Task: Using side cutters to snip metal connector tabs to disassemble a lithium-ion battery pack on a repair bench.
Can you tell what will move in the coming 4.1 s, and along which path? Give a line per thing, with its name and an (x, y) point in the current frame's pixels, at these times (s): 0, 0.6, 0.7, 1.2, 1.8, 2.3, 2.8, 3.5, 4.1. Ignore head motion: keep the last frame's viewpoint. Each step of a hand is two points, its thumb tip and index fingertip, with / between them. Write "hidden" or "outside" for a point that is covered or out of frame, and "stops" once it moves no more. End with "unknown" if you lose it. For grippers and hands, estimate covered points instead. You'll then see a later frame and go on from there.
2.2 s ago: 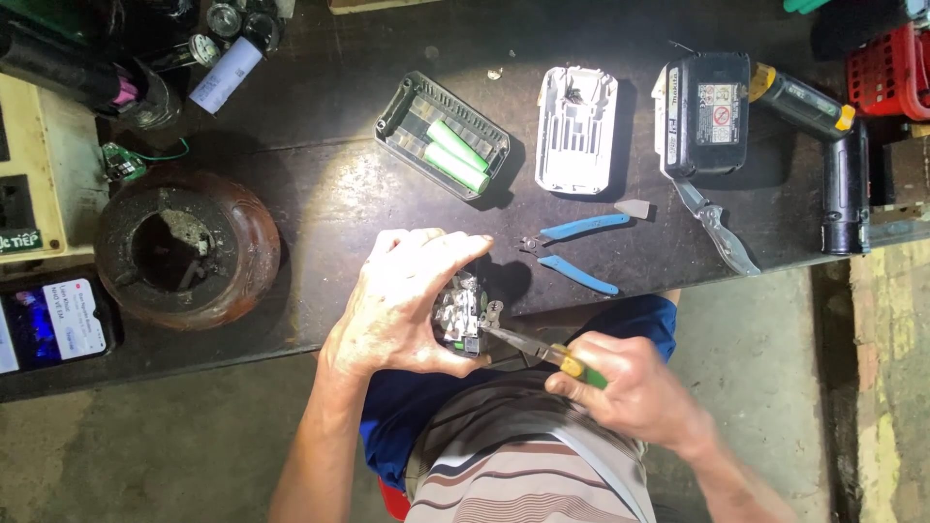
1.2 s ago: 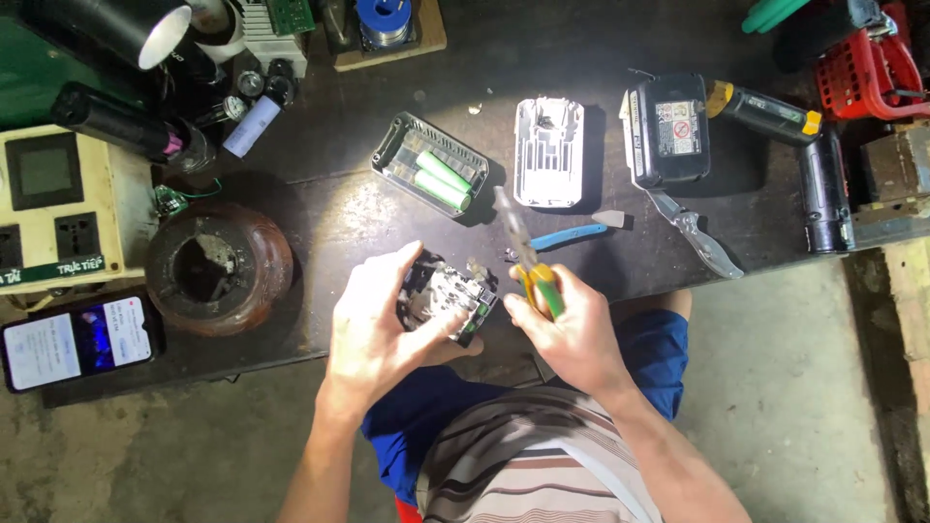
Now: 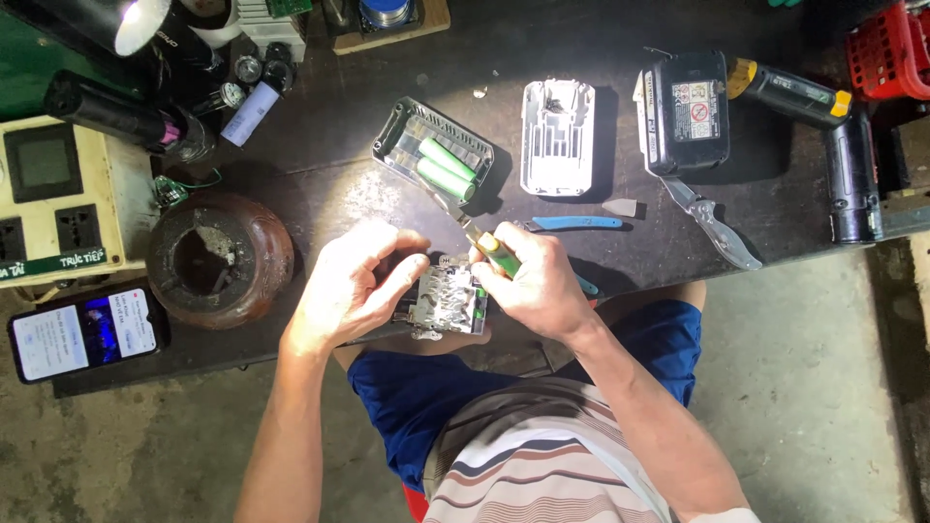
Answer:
opened lithium-ion battery cell pack: (445, 298) (443, 304) (445, 296) (450, 295) (447, 290) (433, 296) (419, 286) (418, 284) (426, 287)
green and yellow handled pliers: (480, 237) (500, 308) (508, 303) (514, 292) (586, 285) (666, 237) (666, 220) stops
left hand: (422, 257)/(431, 245) (455, 262)/(453, 265) (456, 257)/(446, 265) (453, 256)/(443, 264) (446, 362)/(405, 249) (427, 329)/(399, 286) (414, 305)/(397, 269) (453, 290)/(415, 256) (451, 288)/(412, 258)
right hand: (480, 265)/(493, 268) (472, 327)/(509, 319) (479, 321)/(511, 317) (478, 322)/(501, 299) (541, 323)/(568, 321) (642, 252)/(688, 262) (645, 236)/(687, 242) (590, 254)/(607, 251) (707, 230)/(708, 229)

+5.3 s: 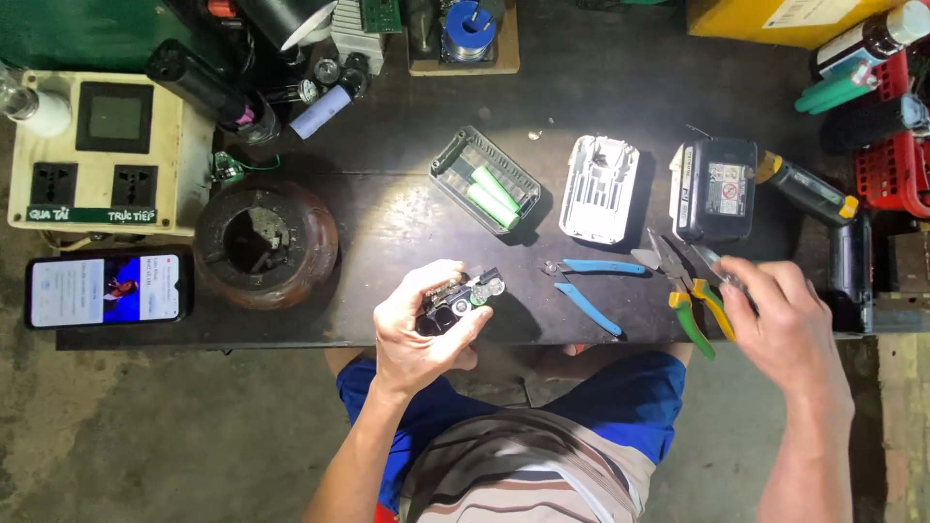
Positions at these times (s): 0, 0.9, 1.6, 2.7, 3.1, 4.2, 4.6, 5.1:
opened lithium-ion battery cell pack: (459, 301) (461, 301) (462, 304) (465, 305) (476, 309) (488, 306) stops
silver folding knife: (725, 272) (526, 330) (522, 319) (564, 313) (561, 310) (562, 286) stops
left hand: (482, 311)/(456, 275) (481, 315)/(464, 281) (482, 318)/(470, 282) (486, 315)/(466, 288) (499, 322)/(478, 291) (513, 319)/(500, 259) stops
right hand: (735, 288)/(727, 262) (526, 350)/(513, 329) (519, 345)/(504, 325) (573, 339)/(560, 317) (540, 332)/(539, 291) (545, 304)/(533, 269) (543, 307)/(529, 271) (539, 309)/(526, 273)

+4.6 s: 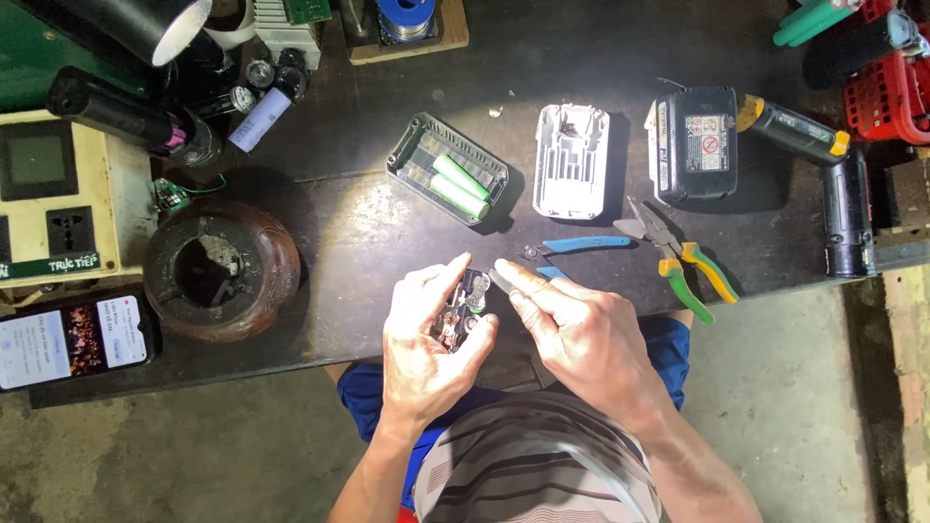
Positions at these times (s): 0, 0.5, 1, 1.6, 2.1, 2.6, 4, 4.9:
silver folding knife: (516, 292) (514, 294) (506, 304) (522, 293) (514, 289) (509, 287) (500, 296) (740, 218)
left hand: (490, 319)/(468, 259) (489, 317)/(468, 257) (493, 320)/(469, 258) (488, 324)/(471, 257) (488, 326)/(472, 259) (485, 324)/(469, 257) (484, 318)/(472, 258) (475, 363)/(466, 262)
right hand: (521, 301)/(501, 265) (516, 305)/(498, 267) (502, 304)/(491, 288) (529, 292)/(504, 269) (502, 284)/(491, 269) (505, 276)/(492, 269) (511, 322)/(504, 270) (733, 209)/(706, 213)

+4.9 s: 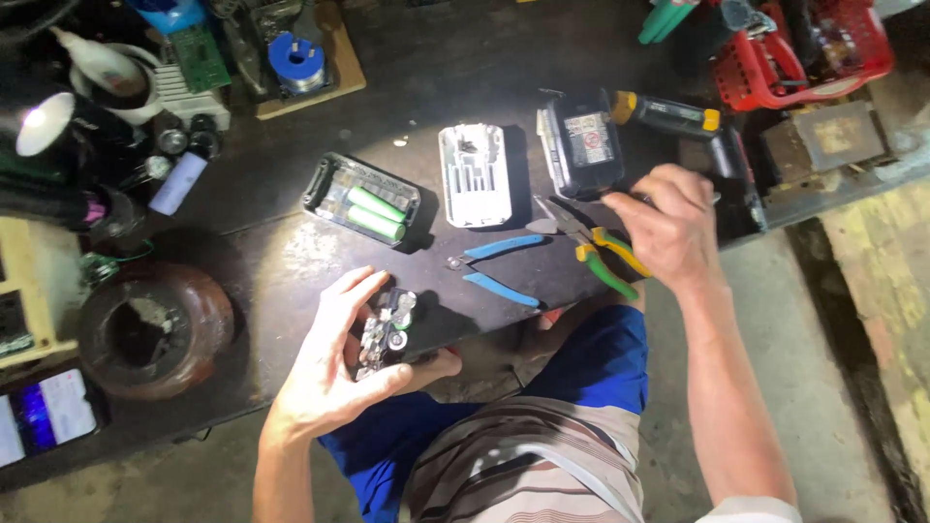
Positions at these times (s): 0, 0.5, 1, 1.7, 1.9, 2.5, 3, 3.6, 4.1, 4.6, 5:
green and yellow handled pliers: (589, 241) (584, 246) (537, 298) (491, 290) (486, 287) (486, 286) (496, 304) (491, 313) (495, 322) (488, 320) (488, 327)
left hand: (402, 373)/(384, 280) (430, 365)/(391, 277) (436, 392)/(381, 272) (444, 383)/(382, 283) (444, 381)/(380, 279) (442, 381)/(385, 280) (441, 385)/(394, 283) (450, 378)/(386, 276) (450, 367)/(383, 280) stops
right hand: (627, 192)/(605, 200) (556, 269)/(588, 229) (522, 312)/(536, 279) (507, 297)/(469, 265) (504, 291)/(470, 265) (511, 297)/(470, 277) (510, 319)/(488, 290) (512, 327)/(483, 301) (504, 343)/(475, 294) (521, 333)/(465, 282) (519, 339)/(471, 287)

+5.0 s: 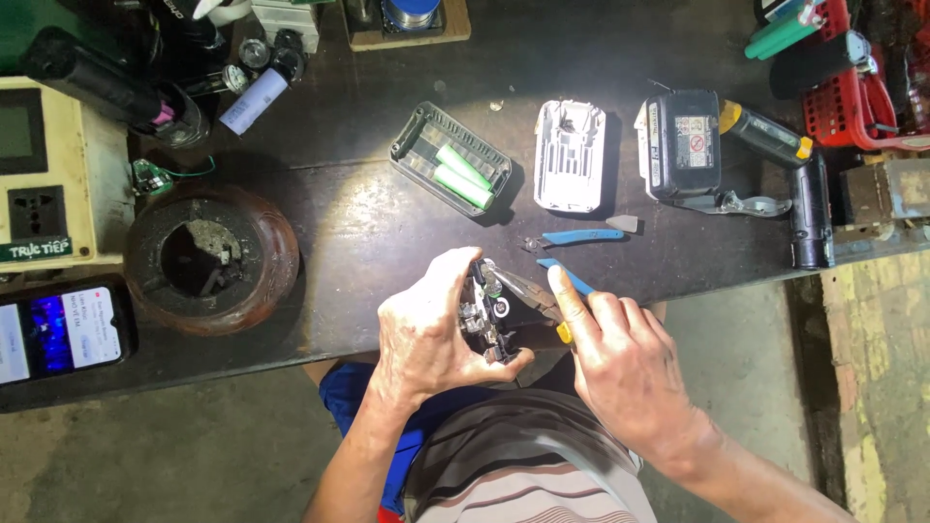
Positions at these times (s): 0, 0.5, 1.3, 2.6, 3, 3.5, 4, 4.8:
green and yellow handled pliers: (559, 315) (570, 324) (566, 330) (570, 328) (566, 324) (566, 321) (568, 338) (569, 343)
left hand: (533, 349)/(473, 248) (532, 348)/(480, 252) (534, 348)/(486, 255) (527, 351)/(488, 256) (527, 353)/(484, 253) (524, 367)/(491, 251) (534, 351)/(483, 256) (533, 349)/(486, 256)
right hand: (588, 332)/(556, 272) (572, 343)/(553, 291) (578, 352)/(553, 287) (562, 343)/(549, 288) (559, 338)/(543, 290) (556, 329)/(540, 292) (565, 354)/(548, 291) (567, 355)/(554, 299)

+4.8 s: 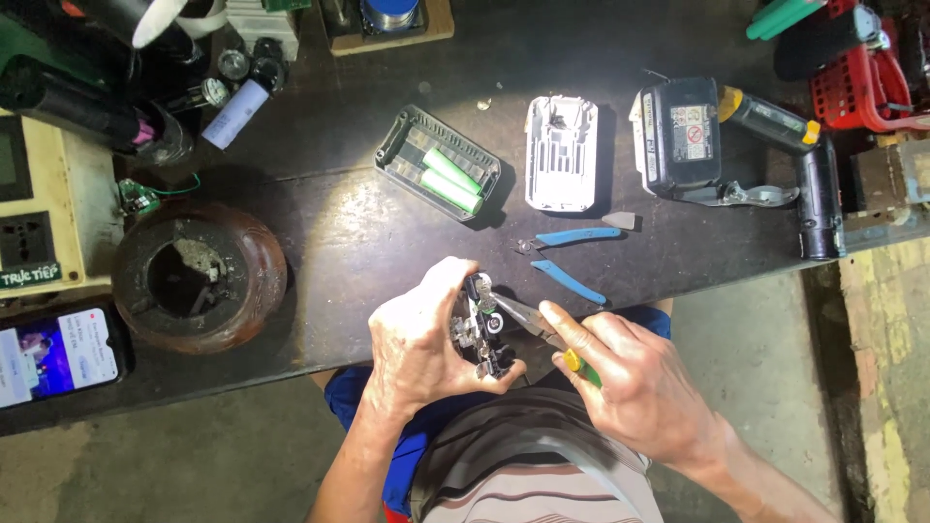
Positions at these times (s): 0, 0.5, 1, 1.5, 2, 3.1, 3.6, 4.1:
opened lithium-ion battery cell pack: (478, 324) (469, 321) (457, 326) (461, 305) (462, 294) (489, 276) (479, 284) (481, 281)
green and yellow handled pliers: (567, 346) (567, 338) (649, 264) (656, 252) (688, 227) stops
silver folding knife: (735, 195) (735, 195) (735, 195) (735, 195) (735, 195) (739, 198) (768, 237) (571, 268)
left hand: (527, 356)/(474, 264) (504, 369)/(468, 253) (479, 389)/(467, 259) (459, 359)/(467, 252) (457, 333)/(453, 265) (504, 289)/(480, 252) (503, 286)/(476, 258) (504, 279)/(474, 255)
right hand: (563, 359)/(548, 304) (558, 363)/(538, 299) (625, 280)/(648, 242) (631, 268)/(654, 233) (662, 237)/(690, 204) (735, 205)/(739, 179) (784, 240)/(770, 228) (572, 266)/(582, 259)

